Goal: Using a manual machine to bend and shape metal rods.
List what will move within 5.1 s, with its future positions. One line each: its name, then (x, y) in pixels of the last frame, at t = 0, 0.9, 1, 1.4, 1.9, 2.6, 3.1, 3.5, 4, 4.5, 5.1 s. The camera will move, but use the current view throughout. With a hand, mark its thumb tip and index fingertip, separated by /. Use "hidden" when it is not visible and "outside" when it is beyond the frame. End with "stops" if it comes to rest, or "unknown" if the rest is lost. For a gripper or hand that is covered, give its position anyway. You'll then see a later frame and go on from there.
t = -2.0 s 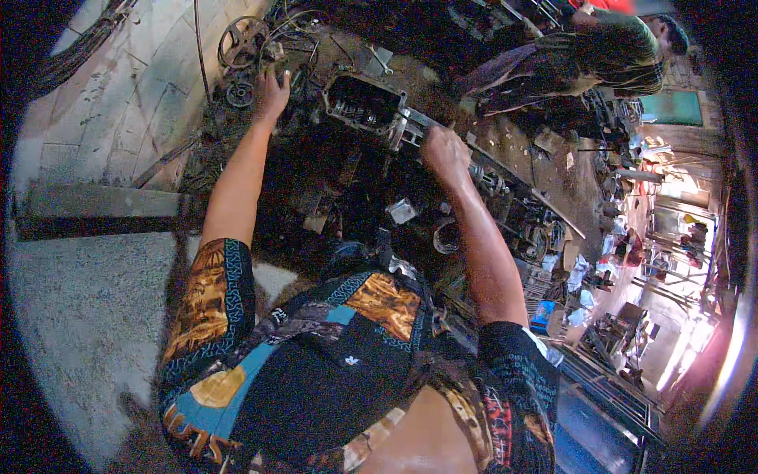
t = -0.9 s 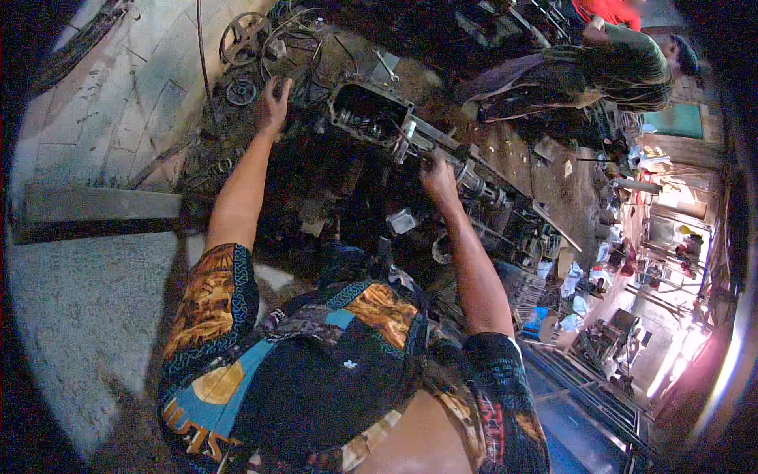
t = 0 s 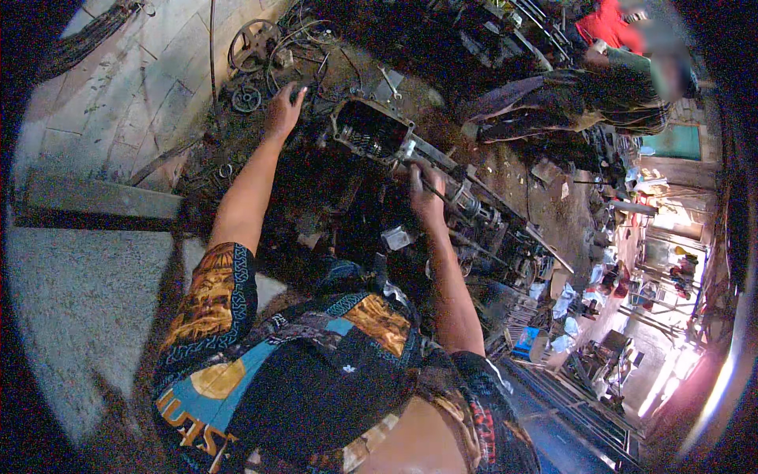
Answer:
thin metal rod: (434, 191) (378, 193) (383, 197) (359, 200) (364, 209) (361, 195) (337, 193) (360, 186) (353, 190) (340, 190) (498, 248)
left hand: (303, 90)/(291, 82) (308, 91)/(298, 87) (298, 95)/(288, 90) (309, 82)/(297, 82) (306, 85)/(292, 84) (291, 110)/(278, 95) (289, 118)/(277, 106) (284, 121)/(268, 103) (288, 108)/(281, 94) (271, 142)/(259, 133) (289, 196)/(271, 181)
right hand: (415, 167)/(415, 160) (369, 182)/(373, 175) (369, 176)/(375, 174) (364, 182)/(366, 170) (363, 172)/(362, 190) (360, 178)/(364, 167) (350, 180)/(352, 169) (361, 174)/(364, 165) (361, 176)/(365, 162) (354, 174)/(356, 163) (502, 256)/(499, 248)

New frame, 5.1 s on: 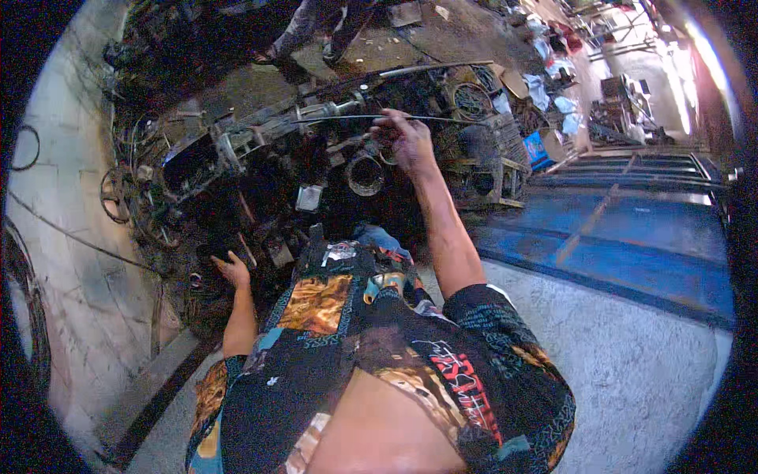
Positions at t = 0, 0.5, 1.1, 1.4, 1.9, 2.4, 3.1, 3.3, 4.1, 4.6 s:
thin metal rod: (379, 117) (462, 178) (422, 123) hidden hidden hidden hidden hidden hidden hidden
green-handled lever: hidden hidden hidden hidden hidden hidden (313, 226) (308, 235) (313, 219) (328, 215)
left hand: (225, 251)/(207, 256) (236, 250)/(218, 248) (294, 277)/(267, 283) (312, 303)/(289, 313) (310, 272)/(287, 280) (308, 253)/(299, 259) (315, 246)/(311, 225) (318, 255)/(308, 237) (301, 240)/(293, 234) (309, 226)/(289, 252)
right hand: (389, 119)/(382, 116) (466, 176)/(460, 166) (429, 125)/(426, 120) (423, 125)/(414, 123) (420, 147)/(431, 145) (458, 114)/(464, 113) (428, 52)/(431, 43) (434, 52)/(437, 44) (426, 54)/(431, 48) (461, 65)/(463, 61)

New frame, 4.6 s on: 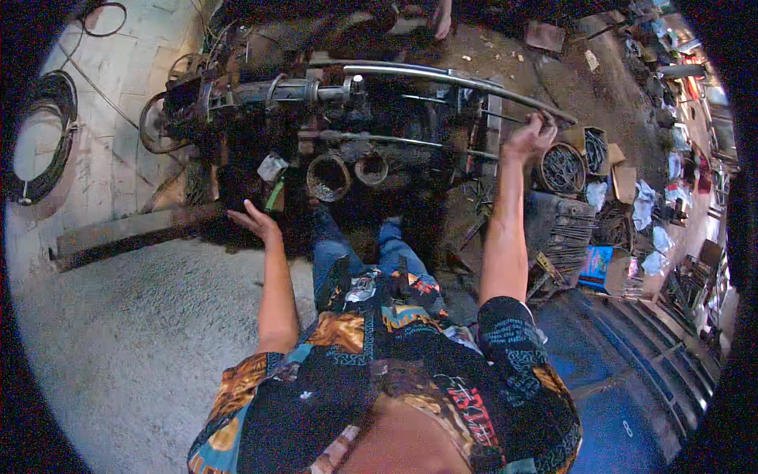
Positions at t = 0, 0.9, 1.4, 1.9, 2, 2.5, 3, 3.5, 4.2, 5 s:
left hand: (248, 197)/(230, 207) (329, 53)/(323, 41) (326, 60)/(318, 45) unknown
right hand: (528, 107)/(536, 104) (494, 71)/(476, 70) (484, 68)/(467, 75) (464, 67)/(453, 75) (462, 68)/(452, 75) (453, 74)/(448, 73) (450, 69)/(440, 71) (444, 79)/(441, 77) (446, 79)/(443, 79) (459, 71)/(446, 75)

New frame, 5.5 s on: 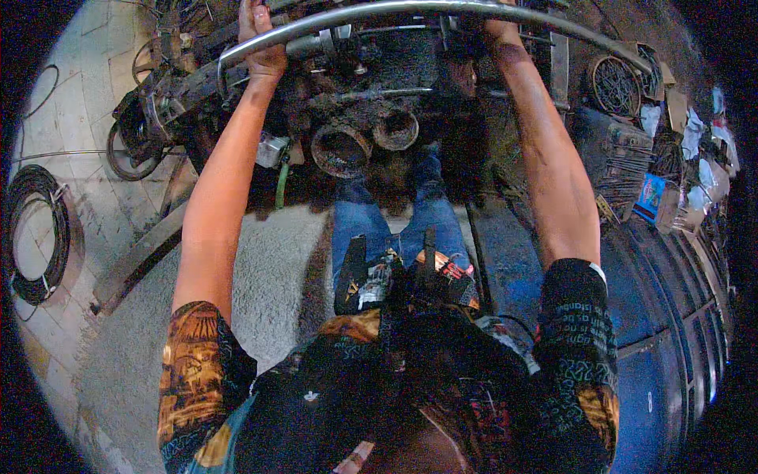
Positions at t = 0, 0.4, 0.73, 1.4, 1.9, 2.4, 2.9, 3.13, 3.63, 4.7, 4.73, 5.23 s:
right hand: outside outside outside outside outside (344, 10)/(405, 3) (348, 10)/(384, 2) (343, 9)/(384, 4) (374, 3)/(388, 2) outside outside (488, 10)/outside

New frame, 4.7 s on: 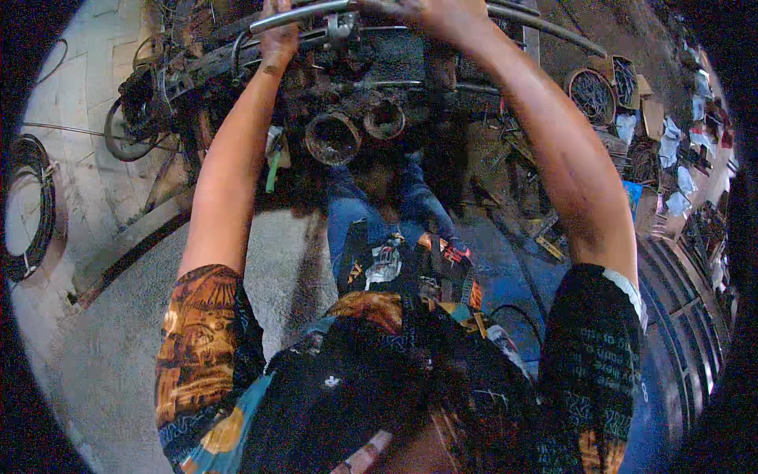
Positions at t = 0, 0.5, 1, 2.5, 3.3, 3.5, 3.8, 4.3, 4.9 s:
thin metal rod: hidden hidden hidden hidden hidden hidden hidden (490, 103) (472, 90)
right hand: (384, 1)/outside (492, 25)/(493, 13) (480, 3)/outside (447, 6)/(437, 9) (467, 19)/(457, 17) (449, 39)/(454, 26) (461, 86)/(465, 79) (469, 121)/(479, 114) (457, 105)/(472, 92)

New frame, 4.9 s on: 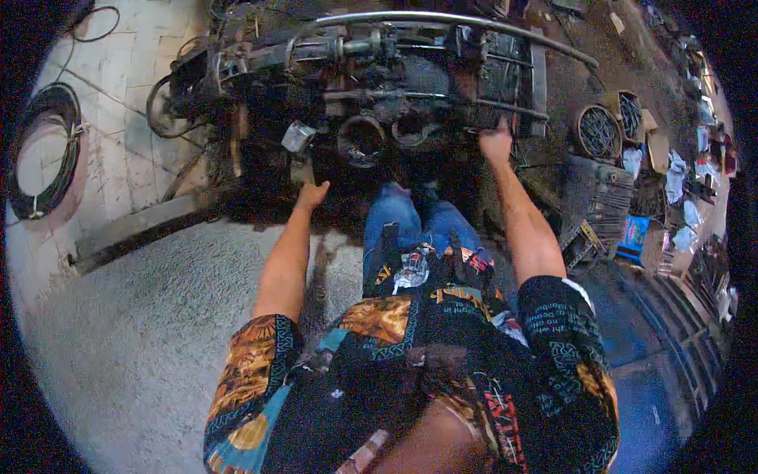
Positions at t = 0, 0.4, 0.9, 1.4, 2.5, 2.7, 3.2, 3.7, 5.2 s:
thin metal rod: (499, 118) (510, 122) (490, 128) (499, 144) (551, 175) (650, 142) (685, 277) (637, 247) (613, 133)
green-handled lever: (309, 175) (307, 183) (301, 177) (292, 177) hidden hidden hidden hidden hidden
left hand: (330, 183)/(310, 173) (343, 210)/(321, 201) (332, 173)/(307, 171) (328, 166)/(305, 170) (234, 200)/(231, 207) (149, 221)/(150, 224) (135, 303)/(142, 299) (151, 254)/(151, 251) (308, 298)/(289, 287)
right hand: (484, 131)/(499, 122) (497, 143)/(504, 142) (499, 159)/(504, 154) (502, 172)/(506, 167) (548, 184)/(545, 183) (647, 202)/(634, 198) (683, 297)/(672, 288) (631, 275)/(625, 263) (604, 125)/(606, 130)

